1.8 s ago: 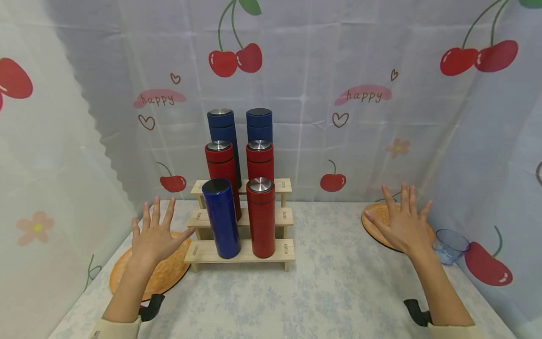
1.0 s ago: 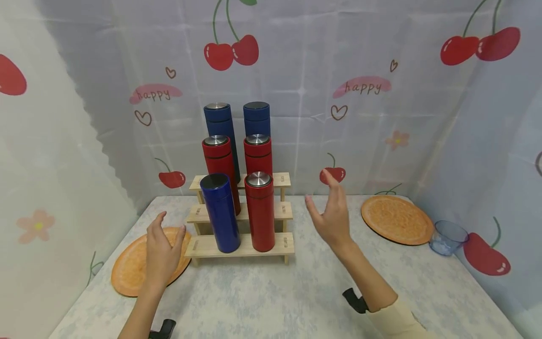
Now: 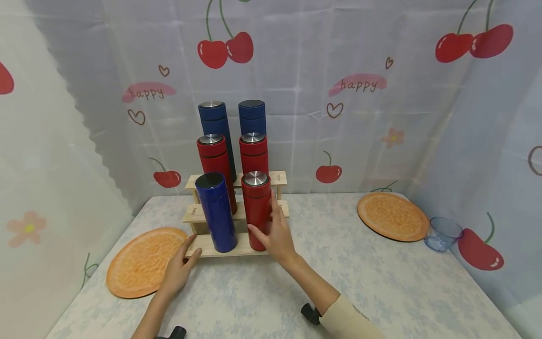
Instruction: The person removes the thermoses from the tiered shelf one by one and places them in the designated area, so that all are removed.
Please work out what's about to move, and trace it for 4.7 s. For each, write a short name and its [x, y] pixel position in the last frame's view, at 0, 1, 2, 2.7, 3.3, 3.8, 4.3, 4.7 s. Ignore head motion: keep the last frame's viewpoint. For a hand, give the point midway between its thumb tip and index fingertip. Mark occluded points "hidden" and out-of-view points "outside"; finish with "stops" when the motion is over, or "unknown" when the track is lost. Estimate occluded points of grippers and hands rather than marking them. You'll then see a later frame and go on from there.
glossy red thermos with silver top: [257, 212] [309, 174] [304, 189] stops
glossy royal blue thermos: [217, 213] [217, 213] [217, 213] [217, 213] [217, 213] [217, 213] [217, 213] [228, 216]
right hand: [263, 211] [311, 173] [307, 185] [308, 189] [285, 189] [224, 215] [219, 217] [230, 221]

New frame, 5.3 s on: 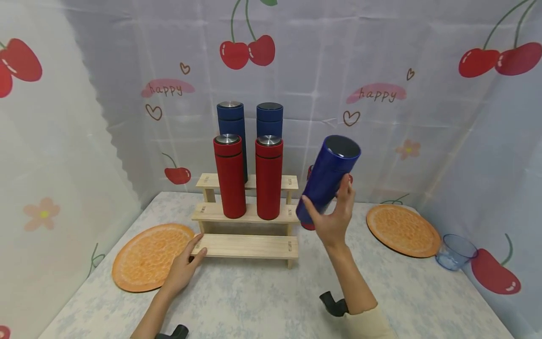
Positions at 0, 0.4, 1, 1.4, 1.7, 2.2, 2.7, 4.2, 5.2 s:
glossy royal blue thermos: [326, 180] [357, 168] [347, 186] [341, 192] [340, 198] stops
matte red thermos with silver top: [268, 178] [268, 178] [268, 178] [268, 178] [268, 178] [268, 178] [268, 178] [285, 182] [386, 178]
right hand: [324, 188] [355, 172] [347, 187] [342, 192] [342, 197] [342, 200] [340, 193] [288, 187] [386, 183]

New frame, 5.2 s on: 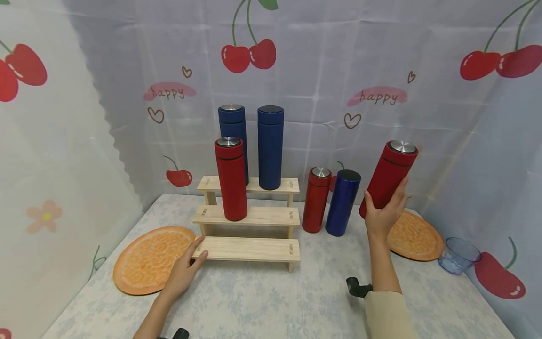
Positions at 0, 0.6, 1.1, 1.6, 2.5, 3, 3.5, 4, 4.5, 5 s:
matte red thermos with silver top: [387, 180] [369, 198] [367, 202] stops
matte red thermos with silver top: [232, 179] [232, 179] [232, 179] [232, 179] [232, 179] [232, 179] [232, 180] [249, 189] [315, 192] [384, 200]
right hand: [388, 185] [372, 200] [371, 206] [378, 208] [288, 184] [249, 170] [237, 181] [254, 191] [318, 197] [381, 205]

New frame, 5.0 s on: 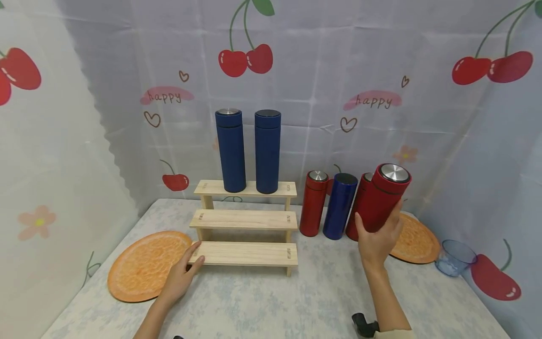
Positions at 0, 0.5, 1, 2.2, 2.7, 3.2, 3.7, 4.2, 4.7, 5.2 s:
matte red thermos with silver top: [380, 202] [378, 217] [377, 223] stops
navy thermos with black top: [268, 152] [268, 152] [268, 152] [268, 152] [268, 152] [268, 151] [274, 159] [308, 180] [346, 203] [345, 219]
right hand: [378, 207] [381, 219] [380, 226] [333, 205] [288, 161] [274, 148] [278, 158] [309, 185] [348, 208] [349, 221]

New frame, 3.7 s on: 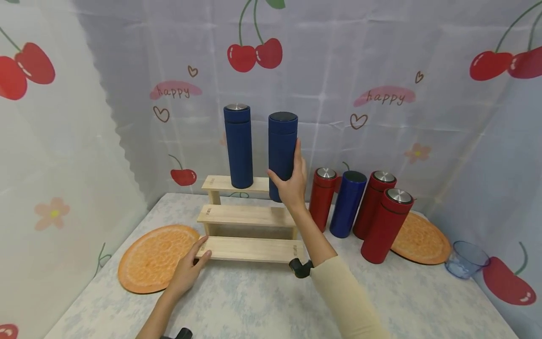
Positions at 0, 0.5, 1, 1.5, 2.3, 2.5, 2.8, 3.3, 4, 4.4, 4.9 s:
navy thermos with black top: [282, 156] [316, 178] [355, 202] [353, 218] stops
right hand: [286, 155] [317, 183] [356, 207] [356, 220] [360, 219] [355, 216] [318, 211] [272, 192] [255, 135] [243, 145] [247, 149]

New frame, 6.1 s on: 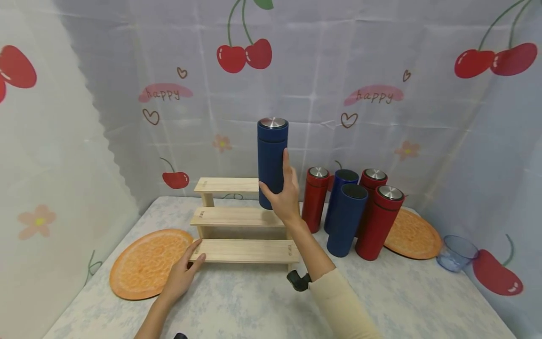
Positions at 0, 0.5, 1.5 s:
navy thermos with silver top: [272, 163] [319, 186] [315, 216]
right hand: [275, 167] [321, 191] [321, 219]

